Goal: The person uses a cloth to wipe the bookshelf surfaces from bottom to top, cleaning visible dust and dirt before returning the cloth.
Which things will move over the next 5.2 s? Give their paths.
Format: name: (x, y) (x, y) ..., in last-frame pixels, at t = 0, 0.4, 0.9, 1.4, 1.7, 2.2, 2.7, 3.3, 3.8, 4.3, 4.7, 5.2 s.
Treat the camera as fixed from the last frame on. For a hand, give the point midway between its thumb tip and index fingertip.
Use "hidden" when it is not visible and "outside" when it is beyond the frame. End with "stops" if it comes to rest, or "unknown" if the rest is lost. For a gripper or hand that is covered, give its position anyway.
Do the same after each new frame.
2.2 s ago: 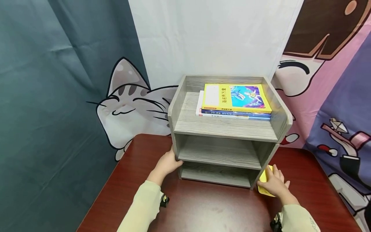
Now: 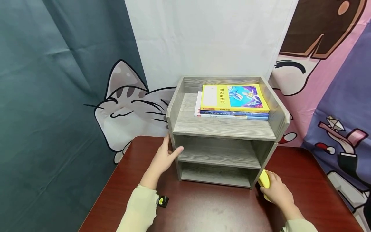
yellow cleaning cloth: (265, 183) (266, 193) (246, 187) (233, 177) (234, 174) stops
left hand: (175, 139) (173, 128) stops
right hand: (266, 182) (266, 193) (246, 186) (236, 181) (236, 181) (235, 182) (237, 184) (234, 183) (232, 185) stops

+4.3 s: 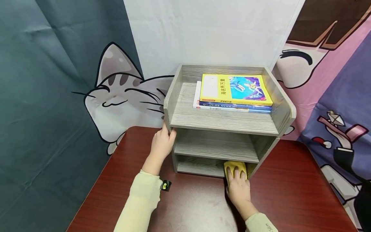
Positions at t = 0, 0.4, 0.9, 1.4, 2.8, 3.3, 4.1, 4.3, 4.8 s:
yellow cleaning cloth: (235, 169) (234, 169) (234, 169) (231, 169) (221, 167) (218, 166) (214, 166) (213, 166) (207, 165)
right hand: (228, 178) (228, 178) (228, 177) (224, 177) (215, 172) (212, 172) (207, 171) (206, 171) (201, 170)

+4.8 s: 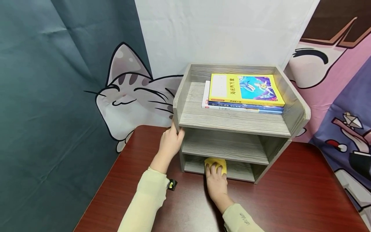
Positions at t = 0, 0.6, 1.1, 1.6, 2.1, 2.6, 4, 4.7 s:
yellow cleaning cloth: (215, 166) (210, 165) (207, 164) (205, 164) (202, 163) (199, 163) (190, 163) (188, 163)
right hand: (209, 170) (203, 169) (200, 169) (198, 168) (195, 167) (192, 166) (187, 168) (187, 166)

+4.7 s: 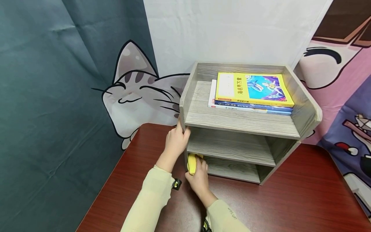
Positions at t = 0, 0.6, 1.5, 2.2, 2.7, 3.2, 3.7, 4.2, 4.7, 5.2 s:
yellow cleaning cloth: (193, 162) (192, 162) (191, 163) (203, 166) (223, 168) (246, 172) (257, 172) (259, 172) (256, 172) (253, 173)
right hand: (192, 166) (190, 164) (191, 166) (203, 173) (224, 175) (248, 178) (254, 175) (255, 174) (253, 176) (250, 178)

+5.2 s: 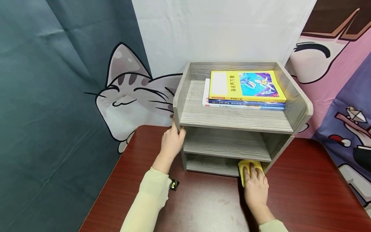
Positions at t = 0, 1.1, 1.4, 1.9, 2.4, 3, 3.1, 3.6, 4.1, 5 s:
yellow cleaning cloth: (249, 169) (246, 168) (245, 168) (263, 173) (269, 150) (270, 146) (270, 146) (268, 146) (264, 148) (259, 151)
right hand: (247, 175) (244, 176) (245, 175) (268, 177) (269, 159) (268, 148) (269, 147) (266, 151) (262, 159) (258, 160)

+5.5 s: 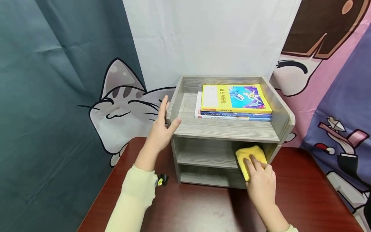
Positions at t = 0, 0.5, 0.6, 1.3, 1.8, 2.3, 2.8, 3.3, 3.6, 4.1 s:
yellow cleaning cloth: (250, 160) (250, 160) (250, 160) (244, 160) (239, 160) (233, 159) (228, 159) (225, 159) (222, 159) (218, 158)
right hand: (249, 170) (247, 170) (247, 170) (241, 169) (236, 169) (229, 169) (225, 168) (220, 168) (217, 167) (214, 167)

